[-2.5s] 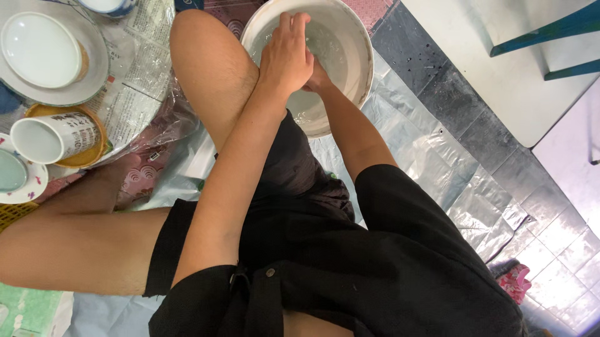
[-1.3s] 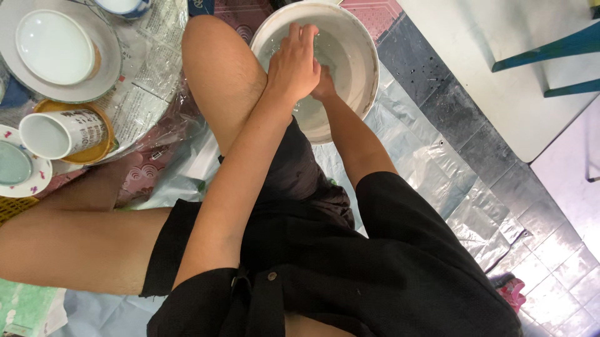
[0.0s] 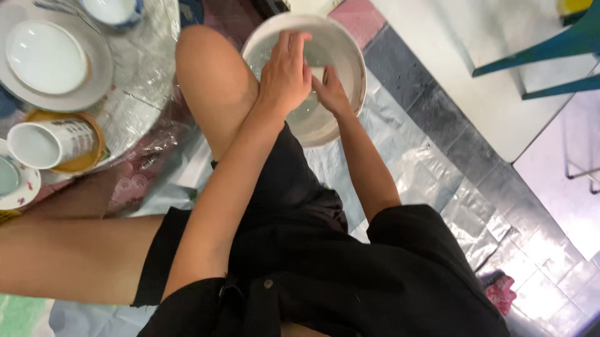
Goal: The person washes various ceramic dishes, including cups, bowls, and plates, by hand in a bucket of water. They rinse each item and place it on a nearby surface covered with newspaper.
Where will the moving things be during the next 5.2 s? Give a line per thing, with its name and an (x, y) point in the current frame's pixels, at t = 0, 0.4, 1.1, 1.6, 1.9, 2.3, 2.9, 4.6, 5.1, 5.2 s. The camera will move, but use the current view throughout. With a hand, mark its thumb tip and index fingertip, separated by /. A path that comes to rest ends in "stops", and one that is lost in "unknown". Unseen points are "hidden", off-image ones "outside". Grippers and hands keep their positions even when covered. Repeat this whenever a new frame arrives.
small cream ceramic cup: (317, 73) (318, 76) (327, 72) (333, 67) (302, 67) (63, 100) outside outside hidden hidden
left hand: (302, 67)/(307, 42) (304, 65)/(307, 39) (307, 72)/(309, 48) (335, 101)/(321, 37) (307, 102)/(286, 36) (97, 132)/(2, 80) outside outside unknown
right hand: (312, 76)/(326, 65) (308, 83)/(318, 70) (330, 67)/(332, 63) (352, 45)/(317, 48) (342, 42)/(333, 27) (284, 57)/(281, 19) (69, 182)/(23, 157) (115, 191)/(80, 163) (46, 144)/(32, 119) (21, 121)/(10, 110)

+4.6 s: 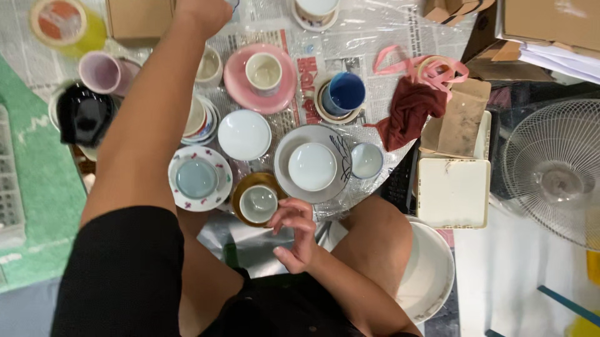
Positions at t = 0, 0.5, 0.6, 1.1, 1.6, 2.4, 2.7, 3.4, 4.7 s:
fluted bowl with blue rim: (232, 5) (250, 92) (255, 115) (287, 271) (278, 281) (278, 259) (284, 259) (270, 252) (278, 279)
right hand: (278, 246)/(288, 218) (300, 204)/(304, 182) (316, 193)/(305, 172) (315, 274)/(289, 246) (285, 292)/(284, 268) (287, 272)/(285, 253) (289, 272)/(286, 254) (268, 252)/(260, 235) (288, 271)/(286, 253)

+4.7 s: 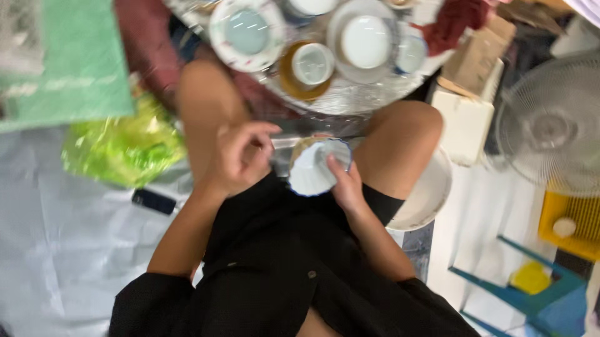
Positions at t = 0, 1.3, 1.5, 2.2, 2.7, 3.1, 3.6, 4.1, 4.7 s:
fluted bowl with blue rim: (319, 166) (466, 184) (422, 177) (391, 164) (389, 177) (383, 172) (377, 165) (388, 164) (389, 160)
left hand: (266, 145)/(268, 125) (333, 142)/(347, 111) (333, 135)/(350, 105) (338, 138)/(359, 114) (332, 139)/(357, 114) (330, 137)/(357, 109) (316, 102)/(318, 65) (319, 105)/(335, 77) (325, 107)/(343, 81)
right hand: (332, 157)/(328, 145) (470, 198)/(490, 188) (427, 193)/(438, 181) (394, 171)/(405, 164) (383, 164)/(379, 161) (373, 164)/(365, 158) (377, 171)/(377, 167) (390, 169)/(388, 166) (393, 170)/(399, 165)

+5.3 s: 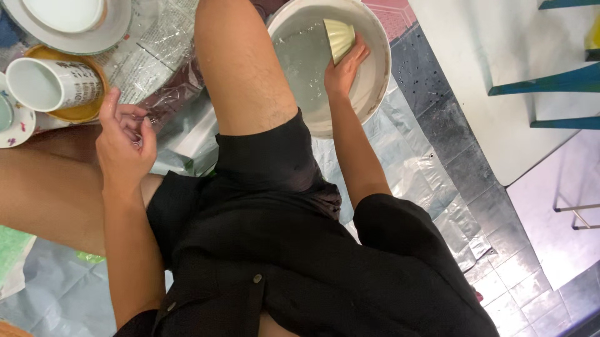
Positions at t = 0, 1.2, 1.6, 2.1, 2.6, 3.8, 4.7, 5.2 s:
fluted bowl with blue rim: (339, 39) (309, 72) (309, 73) (306, 72) (309, 71) (343, 35) (345, 46) (344, 71)
left hand: (145, 120)/(111, 92) (143, 122)/(137, 102) (143, 125)/(137, 102) (147, 124)/(140, 104) (149, 126)/(144, 105) (158, 128)/(153, 104) (160, 130)/(155, 109) (163, 140)/(145, 109)
right hand: (335, 56)/(357, 31) (320, 76)/(324, 56) (317, 68)/(322, 64) (316, 77)/(319, 64) (318, 68)/(323, 64) (354, 57)/(374, 29) (348, 70)/(356, 45) (357, 79)/(365, 65)

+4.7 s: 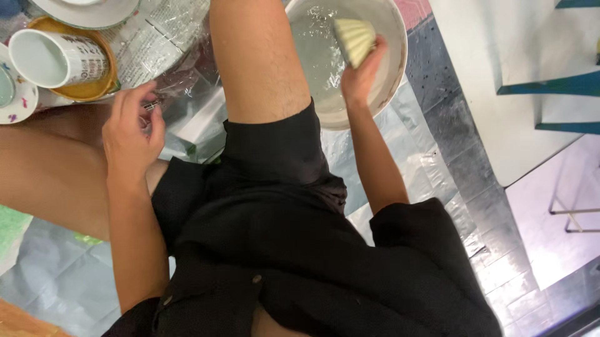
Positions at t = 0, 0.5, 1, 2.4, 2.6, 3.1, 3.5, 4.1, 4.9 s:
fluted bowl with blue rim: (353, 40) (349, 66) outside outside outside outside outside hidden hidden
small white saucer: hidden hidden hidden outside outside outside (98, 92) (273, 113) (316, 52)
left hand: (157, 112)/(152, 89) (159, 122)/(142, 88) (178, 140)/(154, 103) (196, 141)/(180, 120) (193, 140)/(176, 117) (177, 150)/(161, 128) (79, 168)/(123, 133) (241, 129)/(236, 130) (274, 144)/(293, 149)
right hand: (353, 65)/(363, 40) (361, 75)/(370, 62) outside outside outside outside (144, 107)/(97, 108) (285, 102)/(297, 73) (322, 41)/(321, 45)

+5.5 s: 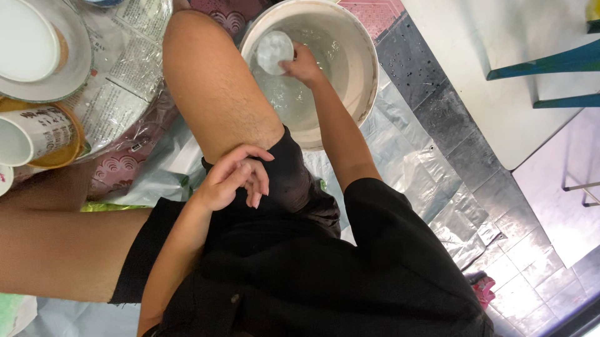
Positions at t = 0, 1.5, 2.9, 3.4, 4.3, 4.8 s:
small white saucer: (275, 52) (279, 64) (280, 61) (286, 55) (287, 61) (293, 43)
right hand: (283, 57)/(282, 51) (288, 55)/(294, 42) (286, 55)/(292, 45) (290, 50)/(296, 40) (288, 51)/(292, 46) (306, 47)/(298, 30)

